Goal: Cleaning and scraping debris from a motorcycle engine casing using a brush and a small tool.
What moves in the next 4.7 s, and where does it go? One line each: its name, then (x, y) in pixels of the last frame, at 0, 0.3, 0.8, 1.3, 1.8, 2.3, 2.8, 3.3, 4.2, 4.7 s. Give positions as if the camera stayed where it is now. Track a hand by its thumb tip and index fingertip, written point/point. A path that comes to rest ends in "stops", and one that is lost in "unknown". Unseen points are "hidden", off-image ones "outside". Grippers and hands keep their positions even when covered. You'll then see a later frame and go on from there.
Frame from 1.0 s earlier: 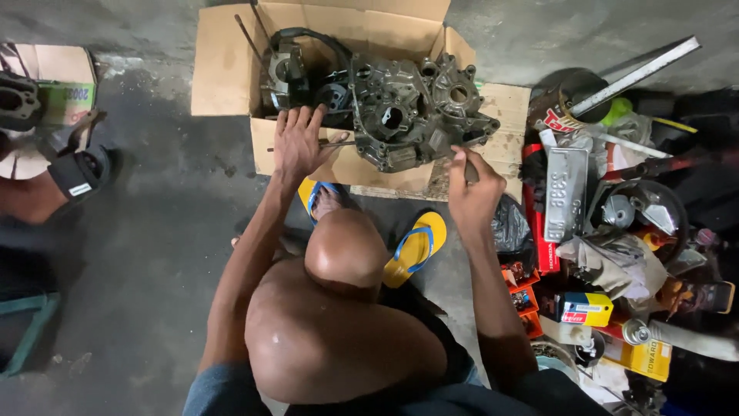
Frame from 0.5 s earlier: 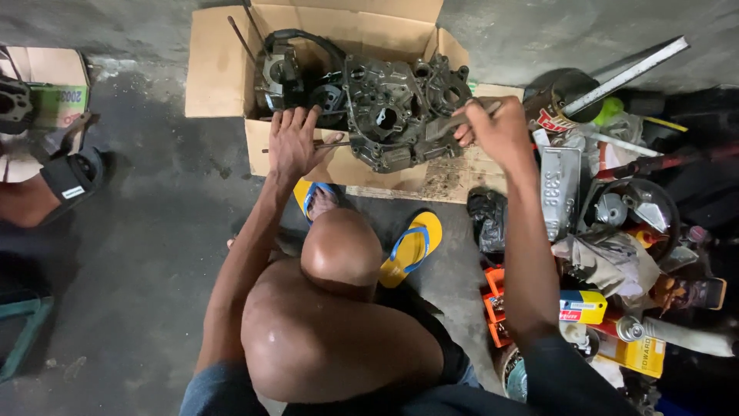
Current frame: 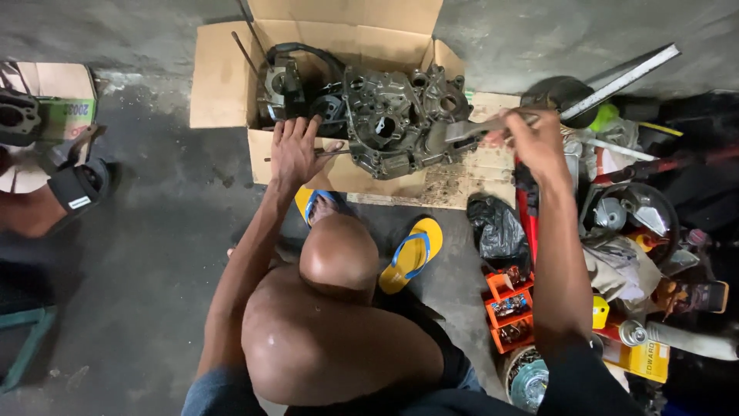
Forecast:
flat paintbrush with metal ferrule: (483, 127) (514, 150) (526, 128) (461, 128) (450, 122) (451, 135) (452, 137) (447, 150) (450, 142) (438, 189)
left hand: (337, 149)/(319, 120) (336, 153)/(318, 121) (336, 150)/(318, 120) (337, 152)/(319, 119) (337, 147)/(320, 118) (339, 148)/(321, 118) (339, 149)/(321, 118) (325, 160)/(320, 118) (337, 149)/(317, 119) (337, 152)/(318, 125)
right hand: (500, 116)/(496, 127) (545, 139)/(531, 158) (527, 149)/(534, 125) (464, 145)/(467, 120) (448, 143)/(448, 121) (450, 161)/(451, 133) (451, 165)/(451, 137) (451, 177)/(450, 150) (451, 165)/(448, 143) (445, 215)/(437, 192)

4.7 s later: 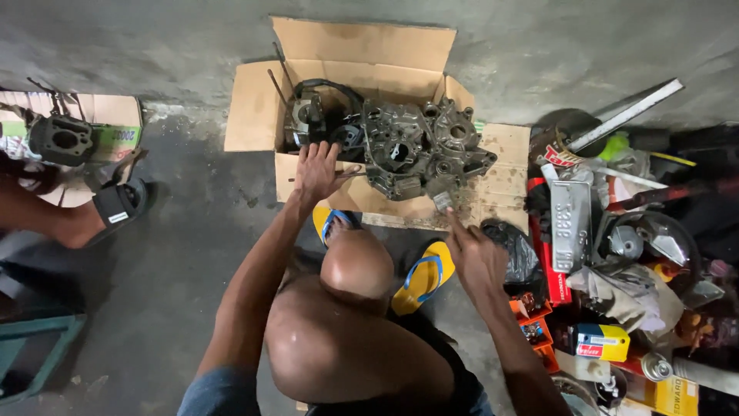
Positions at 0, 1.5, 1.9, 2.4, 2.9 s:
flat paintbrush with metal ferrule: (447, 209) (440, 197) (464, 211) (444, 205) (460, 215)
right hand: (453, 233)/(446, 211) (446, 222)/(440, 200) (466, 233)/(464, 213) (448, 226)/(447, 206) (461, 236)/(468, 218)

